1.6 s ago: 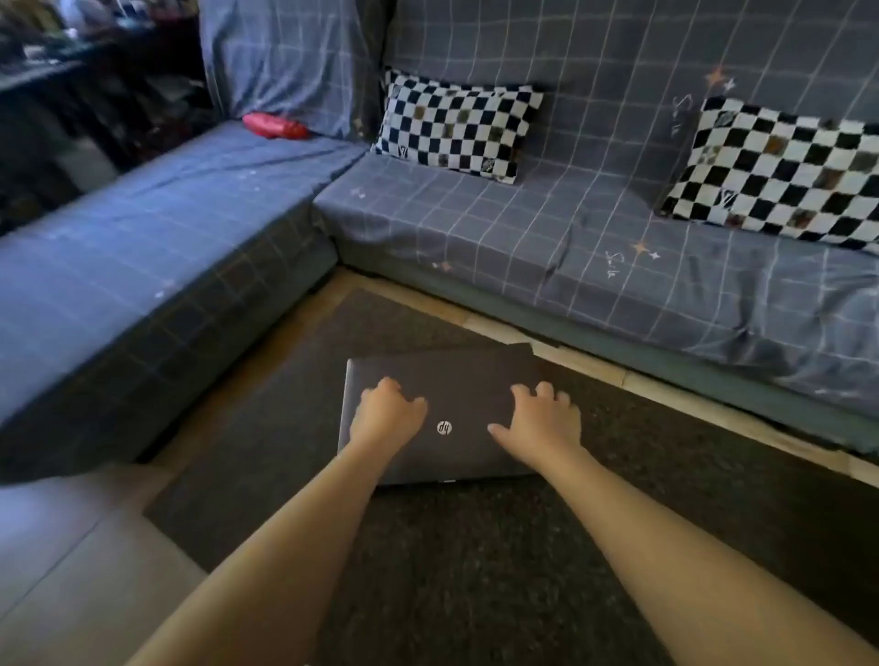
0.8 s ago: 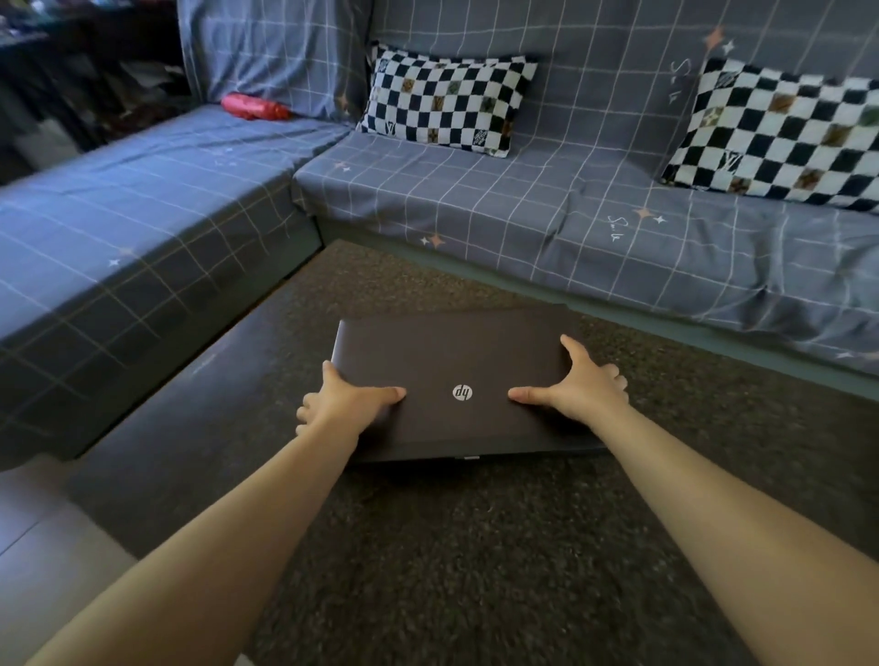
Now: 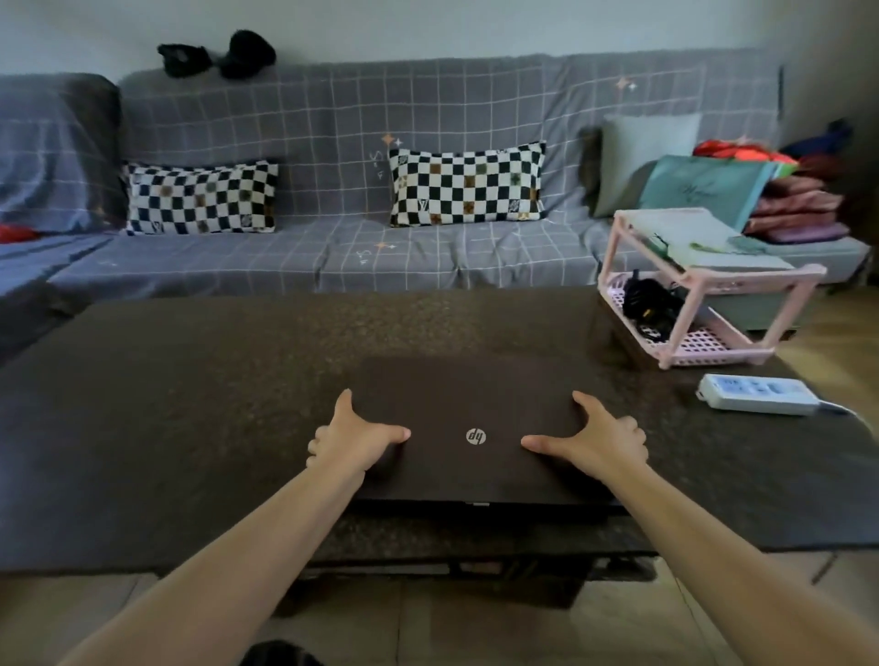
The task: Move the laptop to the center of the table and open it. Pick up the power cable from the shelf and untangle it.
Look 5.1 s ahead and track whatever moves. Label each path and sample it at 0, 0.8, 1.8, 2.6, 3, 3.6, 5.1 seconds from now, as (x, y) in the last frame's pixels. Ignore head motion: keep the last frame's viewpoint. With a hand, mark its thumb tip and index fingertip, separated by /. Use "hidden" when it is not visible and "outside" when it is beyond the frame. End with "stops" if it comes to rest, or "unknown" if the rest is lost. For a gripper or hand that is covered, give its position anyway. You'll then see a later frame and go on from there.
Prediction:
dark grey HP laptop: (474, 428) (492, 432) (478, 316) (471, 340) (474, 337) (495, 325) (495, 325)
black power cable with adapter: (650, 303) (650, 303) (650, 303) (650, 303) (650, 303) (650, 303) (615, 290)
left hand: (409, 428)/(340, 389) (481, 492)/(500, 443) (460, 193)/(458, 218) (407, 347)/(342, 299) (408, 348)/(350, 296) (609, 351)/(590, 323) (619, 308)/(611, 309)
right hand: (518, 435)/(578, 390) (505, 494)/(496, 434) (494, 202)/(499, 191) (524, 364)/(578, 349) (527, 361)/(577, 347) (651, 359)/(664, 356) (633, 298)/(608, 316)

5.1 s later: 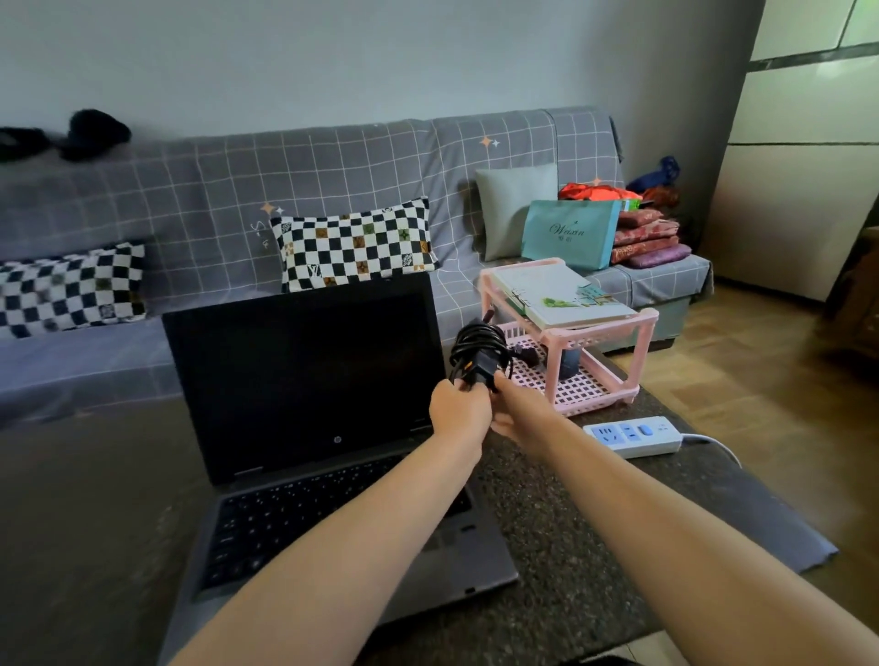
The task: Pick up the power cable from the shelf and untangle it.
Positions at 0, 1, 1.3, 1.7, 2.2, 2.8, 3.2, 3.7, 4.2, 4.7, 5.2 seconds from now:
black power cable with adapter: (479, 357) (291, 495) (281, 495) (269, 492) (263, 480) (277, 463) (211, 483) (140, 505) (159, 524) (141, 512) (114, 522)
left hand: (477, 383)/(472, 384) (250, 503)/(255, 492) (222, 517)/(211, 406) (196, 489)/(205, 433) (173, 464)/(196, 408) (216, 473)/(272, 461) (192, 506)/(237, 480) (124, 549)/(134, 464) (177, 584)/(187, 496) (63, 486)/(123, 458) outside/(20, 503)
right hand: (490, 370)/(472, 390) (268, 513)/(307, 469) (263, 520)/(303, 456) (251, 527)/(286, 454) (250, 509)/(281, 446) (293, 457)/(282, 455) (232, 507)/(245, 485) (262, 462)/(250, 501) (165, 472)/(140, 489) (97, 456)/(89, 501) (125, 471)/(138, 515)

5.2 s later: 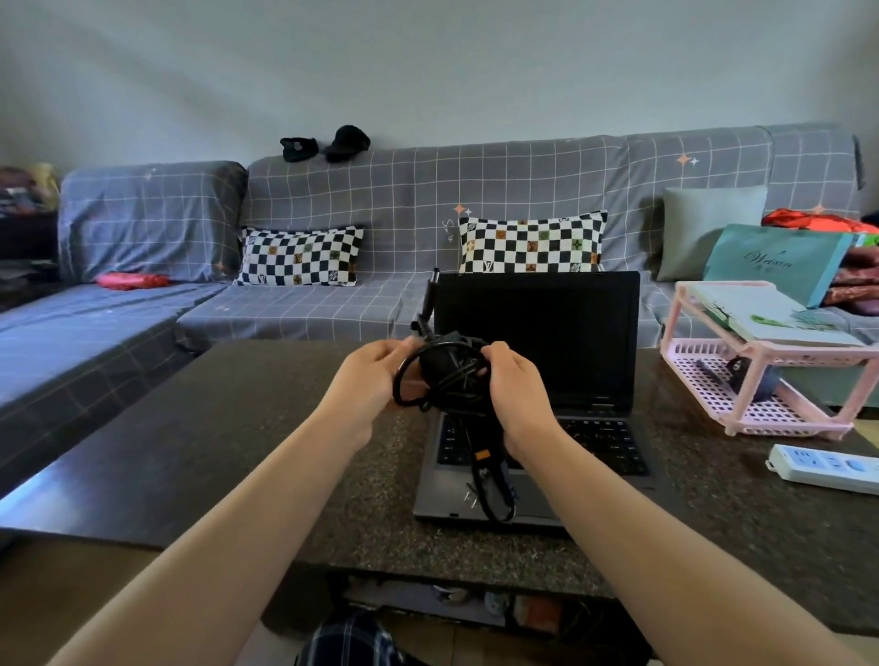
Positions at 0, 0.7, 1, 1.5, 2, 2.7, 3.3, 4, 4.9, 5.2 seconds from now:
black power cable with adapter: (456, 380) (468, 400) (472, 386) (486, 398) (498, 394) (521, 401) (502, 389) (436, 432) (407, 396) (412, 399)
left hand: (412, 332)/(432, 351) (439, 352)/(458, 320) (451, 331)/(446, 333) (466, 344)/(486, 329) (465, 328)/(484, 338) (444, 315)/(469, 341) (505, 390)/(493, 345) (469, 432)/(482, 400) (425, 355)/(450, 380) (443, 374)/(459, 388)
right hand: (483, 347)/(473, 378) (483, 377)/(468, 383) (488, 362)/(473, 370) (496, 369)/(478, 381) (510, 363)/(495, 375) (528, 358)/(523, 375) (517, 350)/(504, 336) (516, 314)/(507, 308) (499, 348)/(464, 367) (502, 335)/(490, 333)

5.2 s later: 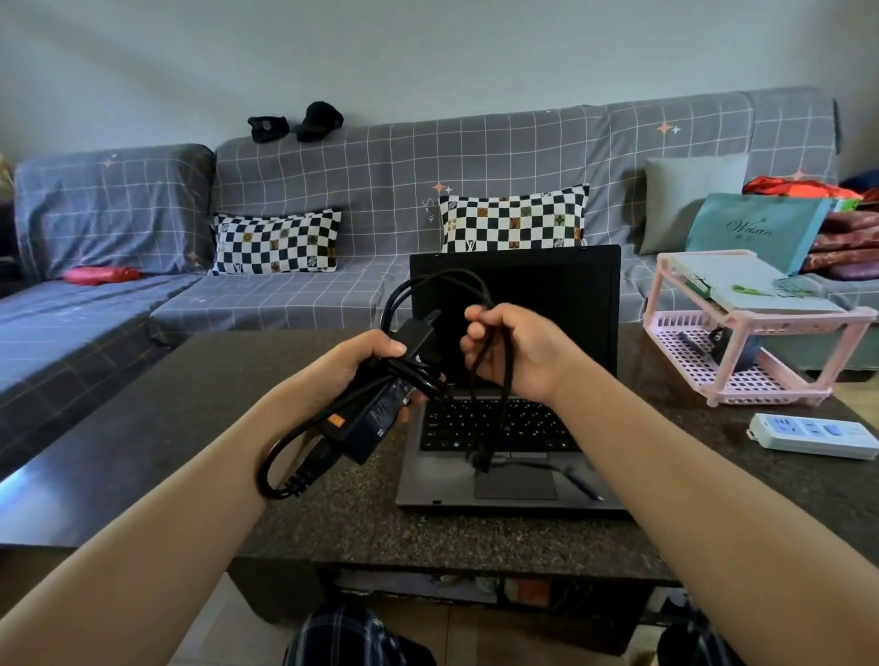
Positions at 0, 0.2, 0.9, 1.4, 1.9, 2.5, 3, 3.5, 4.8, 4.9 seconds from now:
black power cable with adapter: (385, 389) (390, 389) (340, 372) (339, 411) (357, 394) (387, 370) (406, 387) (374, 374) (381, 388) (361, 378)
left hand: (413, 362)/(434, 375) (422, 378)/(427, 331) (365, 380)/(335, 330) (335, 439)/(345, 374) (364, 403)/(327, 353) (393, 387)/(387, 349) (430, 354)/(435, 335) (357, 355)/(357, 378) (378, 323)/(393, 323) (341, 315)/(358, 312)
right hand: (477, 317)/(464, 316) (501, 266)/(480, 268) (645, 247)/(628, 263) (677, 247)/(657, 256) (518, 254)/(503, 257) (441, 284)/(432, 293) (414, 322)/(426, 330) (468, 353)/(485, 349) (432, 289)/(454, 293) (451, 275)/(471, 285)

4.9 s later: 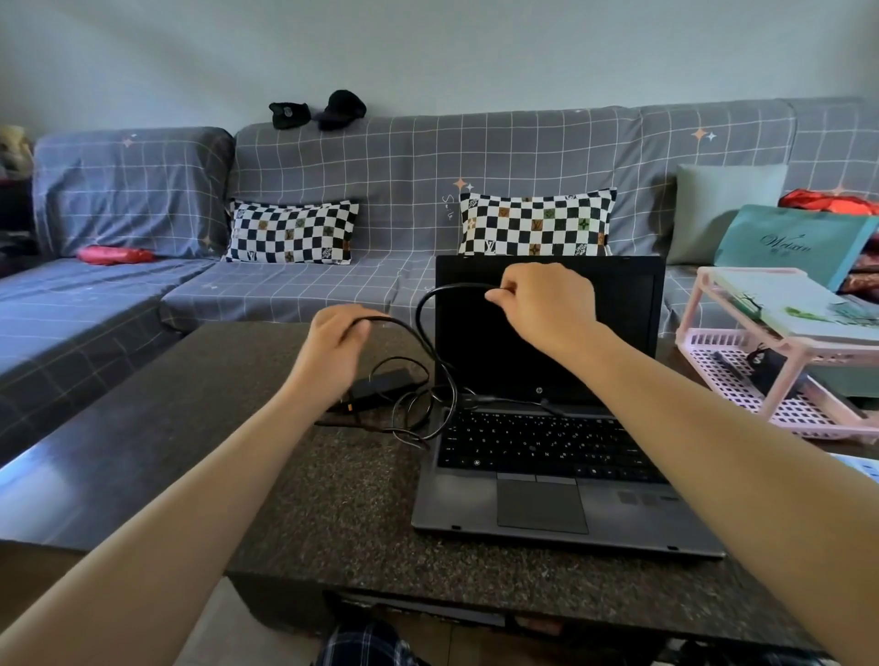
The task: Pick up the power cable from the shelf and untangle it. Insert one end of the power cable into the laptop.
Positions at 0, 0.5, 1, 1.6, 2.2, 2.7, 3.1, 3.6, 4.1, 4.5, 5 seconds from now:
black power cable with adapter: (382, 390) (377, 388) (377, 390) (381, 386) (375, 385) (360, 384) (344, 383) stops
left hand: (364, 320)/(382, 316) (250, 382)/(261, 382) (337, 431)/(344, 413) (501, 459)/(508, 449) (444, 438)/(433, 420) (412, 404)/(389, 399) (414, 419)/(398, 391) (414, 411)/(419, 411) (422, 405)/(430, 405) (423, 398)/(430, 394) (426, 394)/(429, 395)
right hand: (487, 283)/(507, 294) (486, 320)/(486, 329) (461, 357)/(457, 361) (464, 366)/(458, 366) (473, 405)/(473, 414) (414, 340)/(397, 338) (418, 363)/(419, 386) (410, 373)/(426, 394) (414, 370)/(429, 398) (413, 367)/(428, 398) (417, 365)/(436, 400)

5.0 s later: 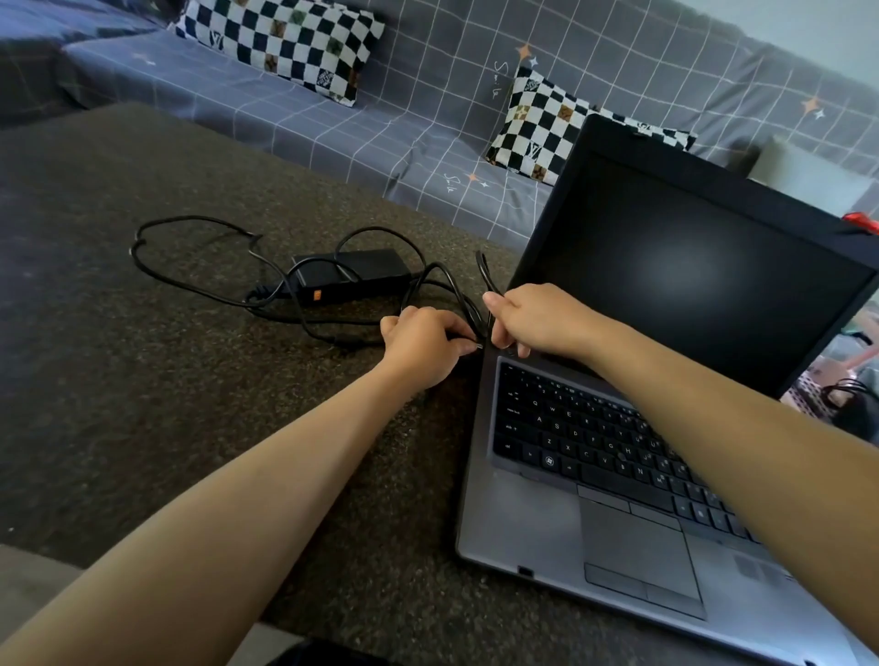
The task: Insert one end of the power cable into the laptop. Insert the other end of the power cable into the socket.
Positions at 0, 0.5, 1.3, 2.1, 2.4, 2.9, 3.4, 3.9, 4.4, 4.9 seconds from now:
black power cable with adapter: (352, 275) (349, 276) (352, 278) (555, 231) outside outside outside outside outside outside
left hand: (473, 330)/(473, 331) (477, 329)/(475, 330) (471, 333)/(470, 326) (636, 34)/(620, 43) (822, 122)/(810, 114) outside outside outside outside outside
right hand: (485, 287)/(492, 345) (480, 284)/(494, 342) (476, 299)/(491, 348) outside/(795, 15) outside outside outside outside outside outside

